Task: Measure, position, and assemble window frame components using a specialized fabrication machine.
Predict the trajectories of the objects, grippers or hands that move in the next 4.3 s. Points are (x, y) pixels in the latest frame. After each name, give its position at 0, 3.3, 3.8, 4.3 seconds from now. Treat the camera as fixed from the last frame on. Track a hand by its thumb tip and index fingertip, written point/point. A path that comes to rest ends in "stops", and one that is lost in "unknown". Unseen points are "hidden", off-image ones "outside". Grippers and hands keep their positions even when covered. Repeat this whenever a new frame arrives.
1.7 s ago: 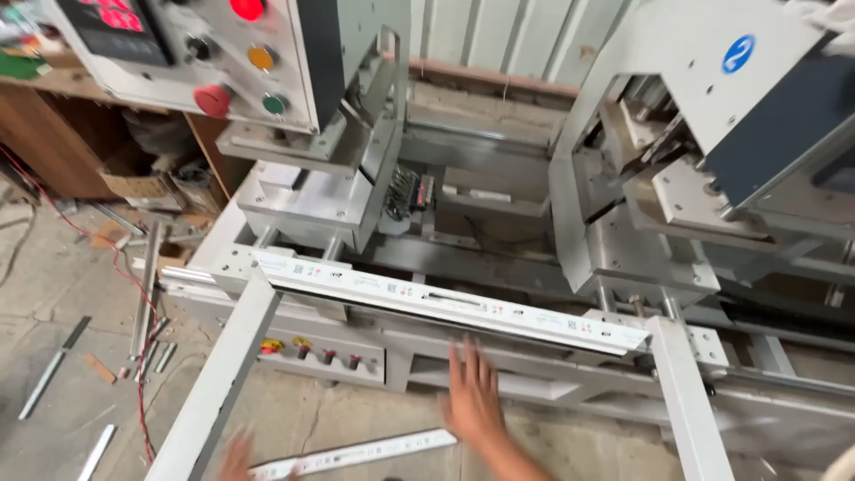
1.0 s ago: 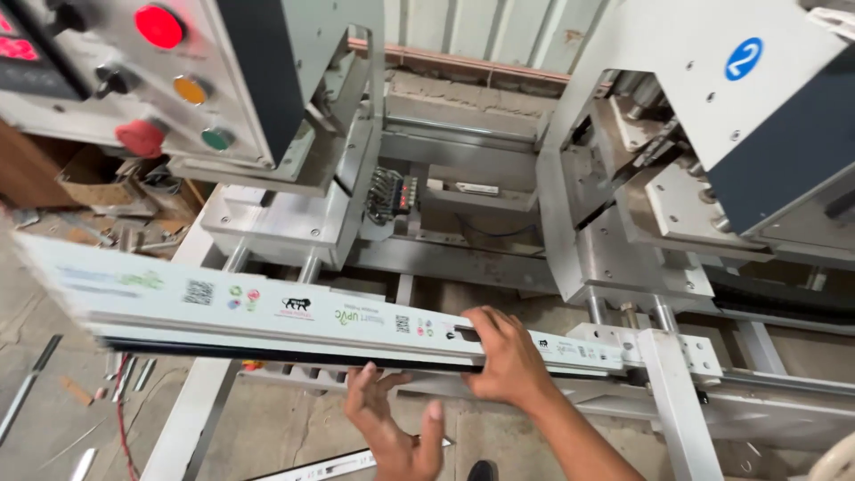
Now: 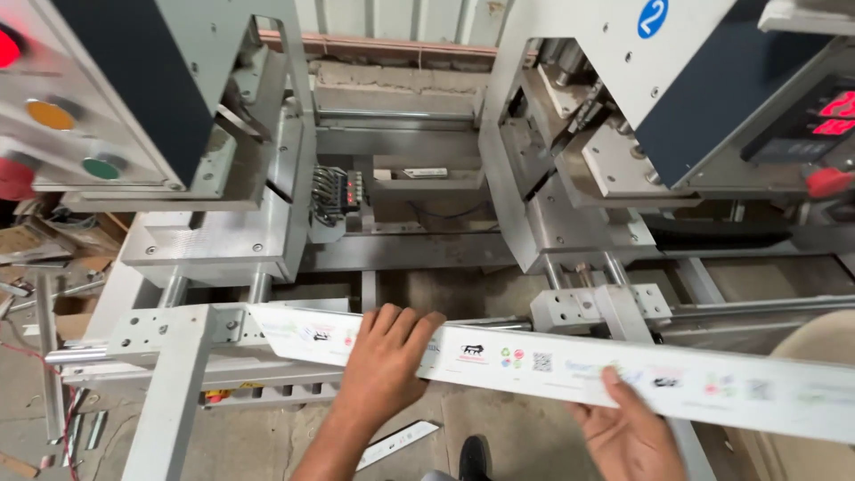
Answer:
white uPVC profile with long slot: (568, 367) (416, 145) (410, 130) (369, 220)
right hand: (609, 377)/(606, 355) (406, 181)/(411, 156) (424, 150)/(422, 125) (424, 226)/(415, 195)

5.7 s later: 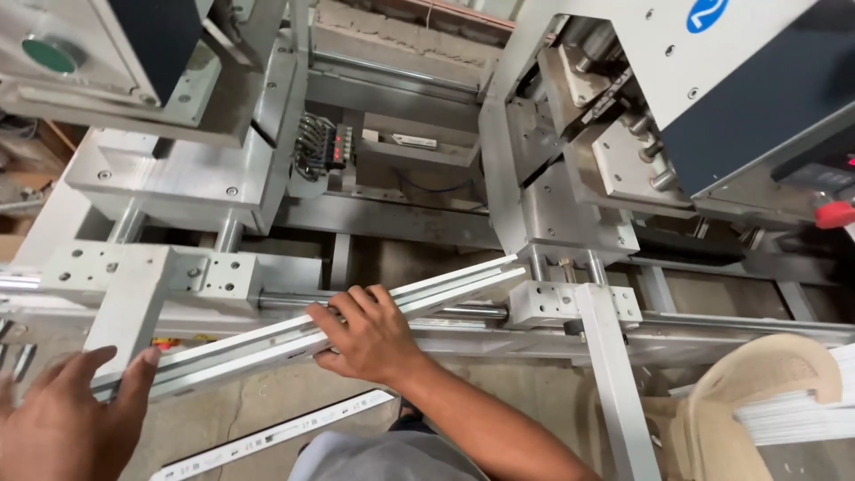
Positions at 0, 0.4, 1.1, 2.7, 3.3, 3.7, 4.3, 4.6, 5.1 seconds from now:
white uPVC profile with long slot: (318, 330) (342, 345) (331, 336) (199, 383) outside outside outside outside (118, 371)
left hand: (127, 352)/(42, 354) (172, 424)/(178, 404) (239, 406)/(230, 385) outside/(128, 434) outside outside outside (78, 468)/outside (126, 467)/(22, 472)
right hand: (322, 355)/(316, 308) (334, 354)/(321, 326) (353, 349)/(347, 317) (309, 328)/(308, 279) (336, 393)/(335, 356) (387, 477)/(393, 441) outside/(488, 468) (485, 476)/(494, 467) (482, 480)/(488, 479)

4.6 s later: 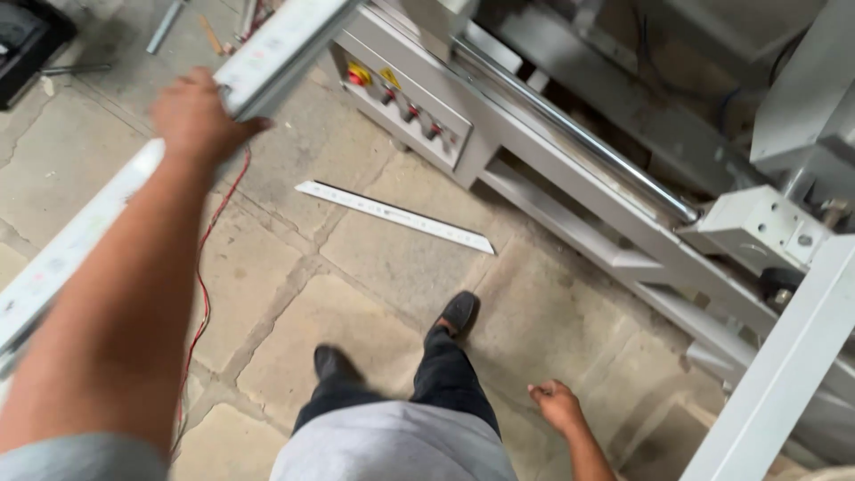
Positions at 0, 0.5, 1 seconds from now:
white uPVC profile with long slot: (207, 110) (333, 53) (338, 34)
left hand: (272, 129)/(201, 81) (301, 145)/(247, 92) (281, 120)/(262, 96)

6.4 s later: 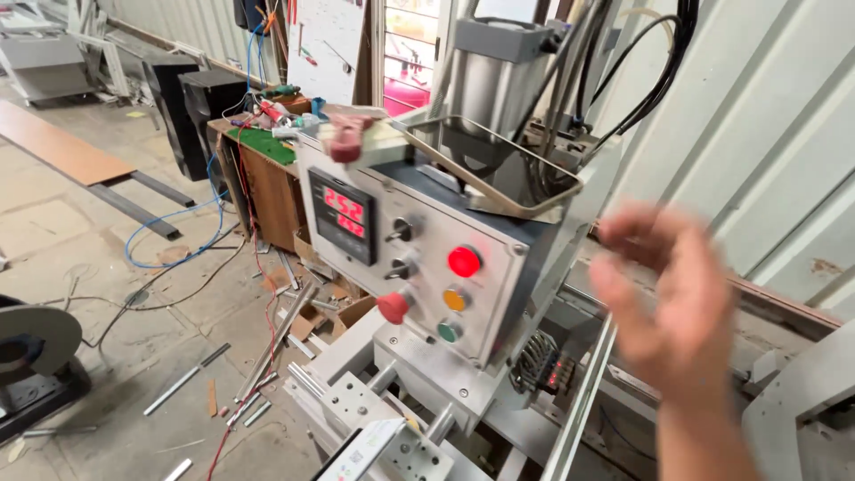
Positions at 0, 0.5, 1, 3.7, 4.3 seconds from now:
black smartphone in pale case: (492, 163) (532, 154) (828, 224) (422, 409) (422, 409)
small cream insert block: hidden (577, 211) (577, 211) outside outside
small cream insert block: hidden hidden (525, 173) (705, 369) outside
right hand: (587, 269)/(610, 227) (526, 180)/(592, 84) (810, 257)/outside (639, 291)/(640, 279) outside

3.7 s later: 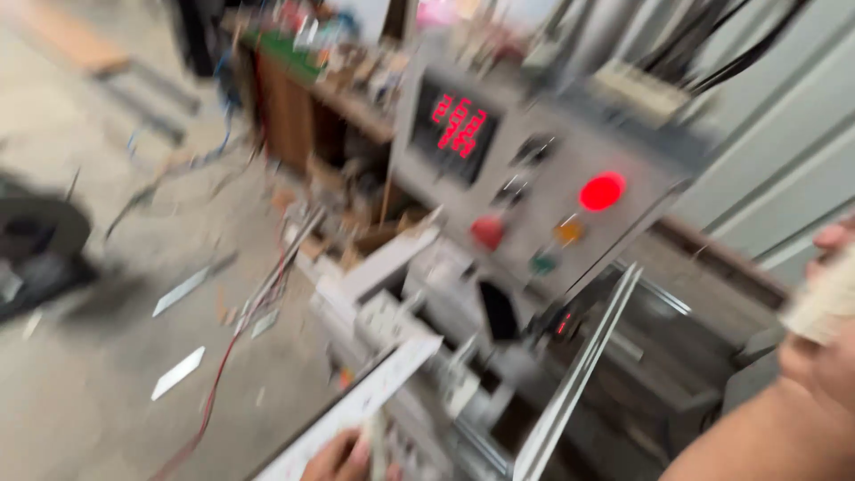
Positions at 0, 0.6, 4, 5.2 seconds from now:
white uPVC profile with long slot: (345, 417) (345, 417) outside outside
small cream insert block: (378, 448) (434, 459) hidden hidden
small cream insert block: (823, 301) (473, 461) hidden hidden
left hand: (369, 446)/(388, 431) (423, 455)/(435, 451) (383, 441)/(387, 417) (387, 453)/(389, 417)
right hand: (778, 214)/(776, 205) (439, 466)/(444, 438) (468, 375)/(469, 361) (451, 393)/(454, 378)

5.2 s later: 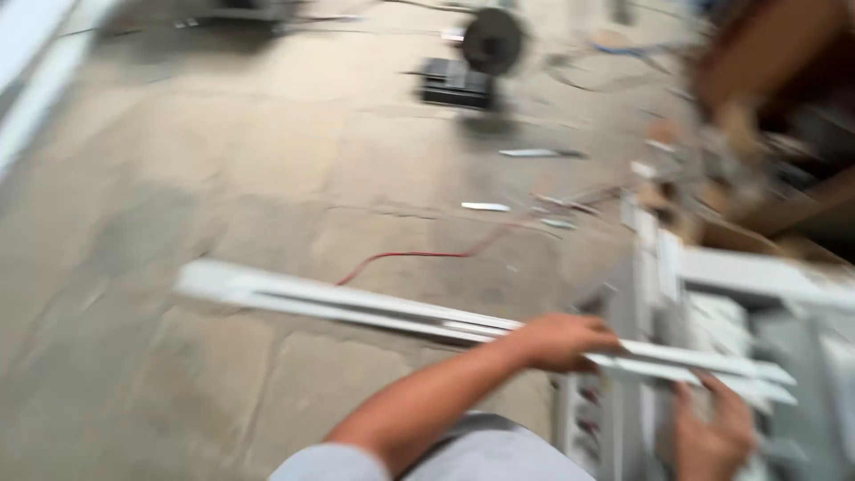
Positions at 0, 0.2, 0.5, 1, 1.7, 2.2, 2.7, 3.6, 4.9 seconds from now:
white uPVC profile with long slot: (508, 334) (515, 324) (538, 320) (530, 329) (495, 346) (513, 331) (546, 334) (569, 358) (568, 357)
small cream insert block: hidden hidden hidden hidden hidden (703, 410) (743, 395) (685, 388) (665, 387)
small cream insert block: hidden hidden hidden hidden hidden (721, 421) (766, 427) (728, 423) (669, 421)
left hand: (584, 366)/(611, 346) (602, 368)/(625, 355) (610, 362)/(634, 353) (595, 363)/(623, 354) (571, 370)/(582, 334) (574, 376)/(592, 328) (577, 374)/(591, 323) (608, 401)/(632, 353) (644, 397)/(659, 363)
right hand: (670, 384)/(688, 377) (744, 357)/(761, 354) (755, 351)/(769, 350) (691, 374)/(708, 373) (651, 376)/(668, 368) (707, 400)/(725, 380) (751, 396)/(767, 384) (713, 385)/(707, 390) (693, 379)/(666, 368)

